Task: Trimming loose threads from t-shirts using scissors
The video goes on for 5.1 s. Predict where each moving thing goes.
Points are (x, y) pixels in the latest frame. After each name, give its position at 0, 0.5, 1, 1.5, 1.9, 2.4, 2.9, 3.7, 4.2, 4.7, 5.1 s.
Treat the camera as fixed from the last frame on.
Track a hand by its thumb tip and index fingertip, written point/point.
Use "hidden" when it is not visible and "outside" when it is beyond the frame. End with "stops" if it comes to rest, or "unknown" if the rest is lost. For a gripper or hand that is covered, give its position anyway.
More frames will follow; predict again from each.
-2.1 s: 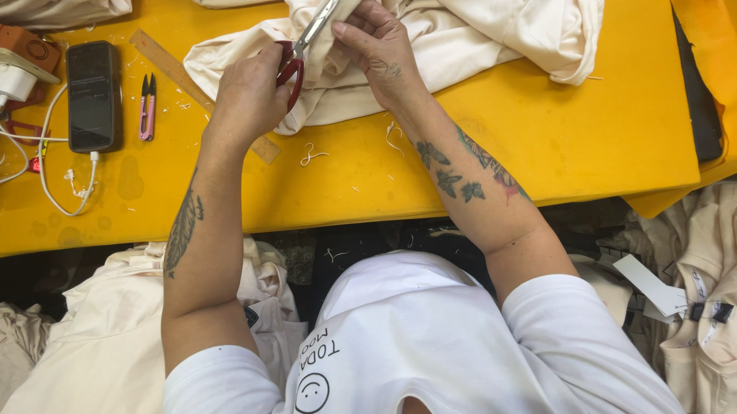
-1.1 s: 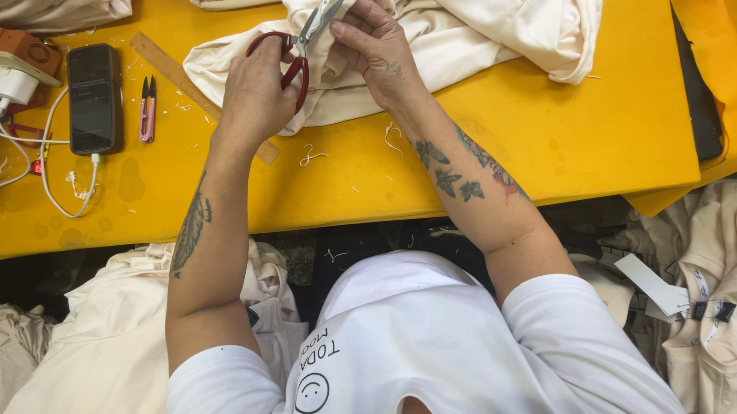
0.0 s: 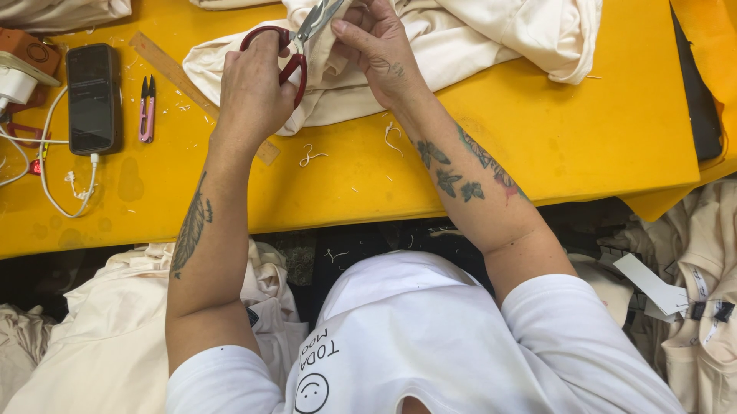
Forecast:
red-handled scissors: (297, 38) (298, 37) (304, 40) (304, 48) (302, 45) (301, 54) (302, 55) (296, 68) (280, 62) (292, 61) (285, 84)
left hand: (282, 82)/(286, 48) (284, 78)/(285, 49) (301, 67)/(291, 52) (302, 82)/(294, 61) (302, 75)/(293, 59) (299, 89)/(289, 69) (295, 92)/(290, 68) (285, 110)/(284, 78) (293, 92)/(282, 73) (289, 85)/(279, 66) (285, 106)/(273, 89)
right hand: (335, 26)/outside (334, 25)/outside (331, 27)/outside (331, 25)/outside (331, 29)/outside (337, 21)/outside (341, 18)/outside (334, 21)/(335, 8) (327, 30)/(327, 21) (331, 26)/(334, 17) (333, 20)/(340, 4)

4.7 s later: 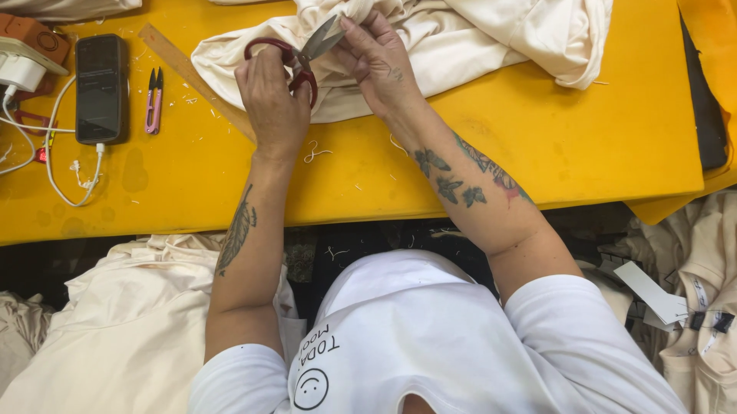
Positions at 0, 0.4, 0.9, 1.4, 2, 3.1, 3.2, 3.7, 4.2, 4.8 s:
red-handled scissors: (302, 59) (294, 81) (295, 76) (293, 76) (295, 83) (304, 56) stops
left hand: (297, 82)/(289, 63) (292, 103)/(281, 86) (293, 99)/(283, 86) (295, 98)/(280, 84) (287, 117)/(279, 92) (294, 93)/(288, 69) (294, 92)/(288, 69) (296, 89)/(292, 68) (297, 93)/(291, 84) (295, 95)/(292, 72)
right hand: (342, 25)/(345, 17) (343, 19)/(351, 3) (337, 26)/(344, 9) (338, 26)/(342, 8) (339, 25)/(342, 6) (338, 29)/(335, 5) (341, 27)/(336, 5) (344, 22)/(335, 15) (347, 17)/(342, 10) (337, 31)/(335, 13)

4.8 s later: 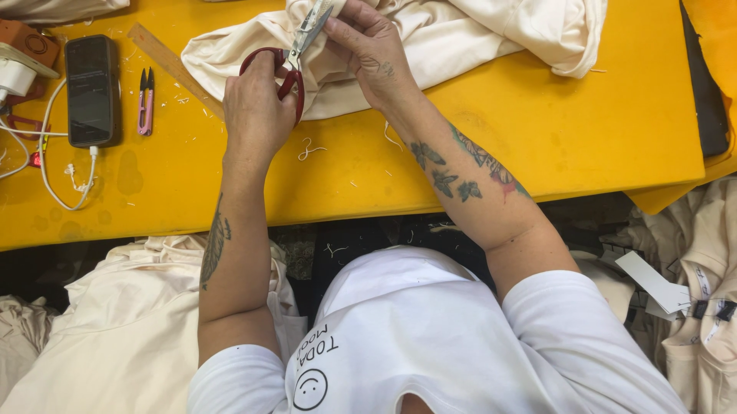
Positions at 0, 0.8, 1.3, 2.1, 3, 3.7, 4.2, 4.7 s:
red-handled scissors: (293, 56) (292, 58) (292, 61) (295, 56) (295, 55) (268, 39) (323, 39) (269, 50)
cream FUBU t-shirt: (424, 46) (423, 45) (422, 46) (421, 47) (422, 45) (426, 46) (398, 49) (379, 57)
left hand: (285, 91)/(281, 68) (287, 86)/(280, 71) (288, 82)/(280, 84) (294, 79)/(285, 79) (298, 77)/(290, 72) (287, 73)/(282, 45) (359, 61)/(338, 52) (293, 53)/(271, 38)
right hand: (325, 24)/(322, 5) (323, 30)/(321, 3) (320, 29)/(319, 3) (318, 32)/(317, 0) (313, 37)/(312, 3) (339, 8)/outside unknown

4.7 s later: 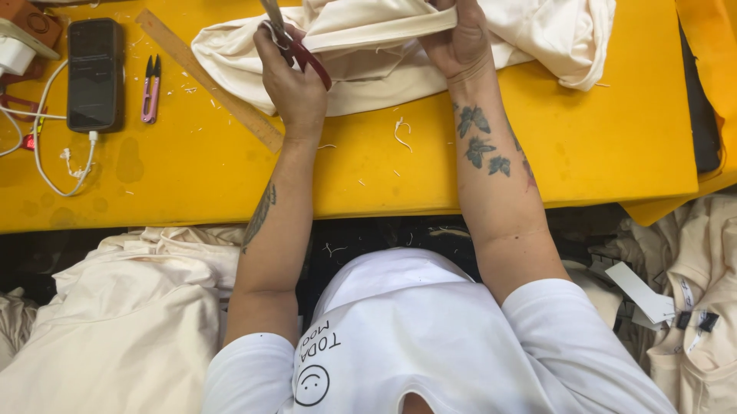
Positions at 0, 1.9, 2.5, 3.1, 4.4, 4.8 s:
red-handled scissors: (284, 40) (182, 74) stops
cream FUBU t-shirt: (391, 55) (424, 131) (418, 134) (409, 135) stops
left hand: (308, 46)/(287, 29) (287, 137)/(273, 150) (349, 170)/(356, 149) (318, 80)/(315, 101) (325, 81)/(319, 96) (325, 83)/(320, 96)

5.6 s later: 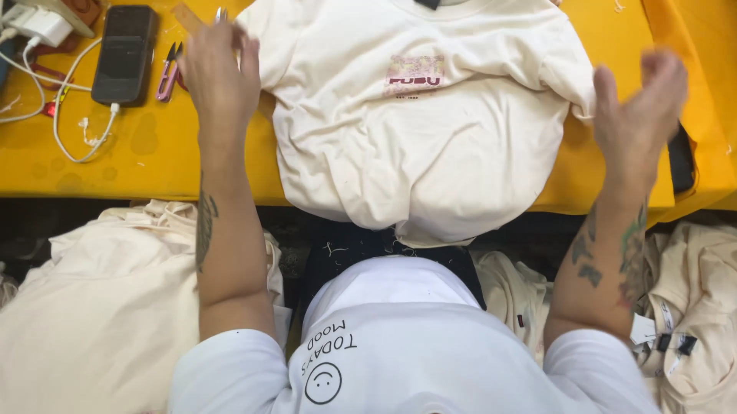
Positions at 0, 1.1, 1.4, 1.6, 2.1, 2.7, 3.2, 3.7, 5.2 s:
cream FUBU t-shirt: (417, 103) (431, 66) (435, 55) (396, 93) (364, 78) (355, 84) (373, 96) (361, 82) (389, 91)

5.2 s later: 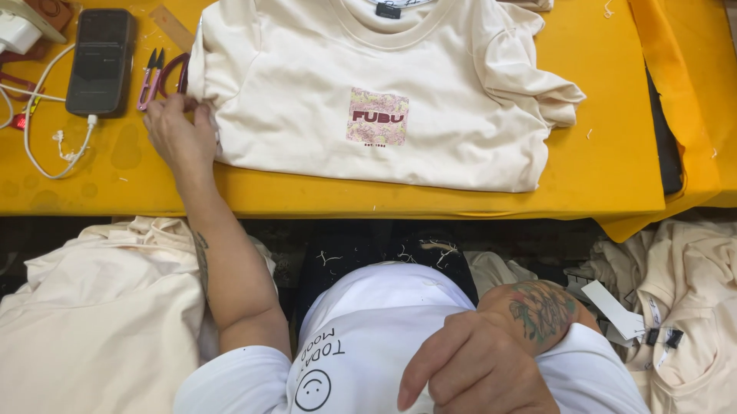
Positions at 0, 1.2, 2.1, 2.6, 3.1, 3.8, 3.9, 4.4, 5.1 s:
red-handled scissors: (176, 71) (176, 71) (176, 71) (176, 71) (176, 71) (293, 53) (285, 53) (297, 60) (277, 98)
cream FUBU t-shirt: (378, 98) (401, 98) (406, 101) (404, 104) (408, 99) stops
left hand: (201, 104)/(190, 105) (277, 41)/(257, 23) (256, 79)/(243, 60) (255, 78)/(251, 79) (211, 81)/(184, 84) (327, 73)/(310, 86) (317, 79)/(303, 84) (295, 90)/(288, 78) (260, 131)/(260, 108)
right hand: outside/(475, 407) (317, 52)/(319, 37) (339, 65)/(339, 41) (343, 57)/(357, 41) (314, 72)/(314, 93) (317, 73)/(330, 80) (319, 69)/(331, 74) (317, 66)/(323, 81) (313, 80)/(317, 65)

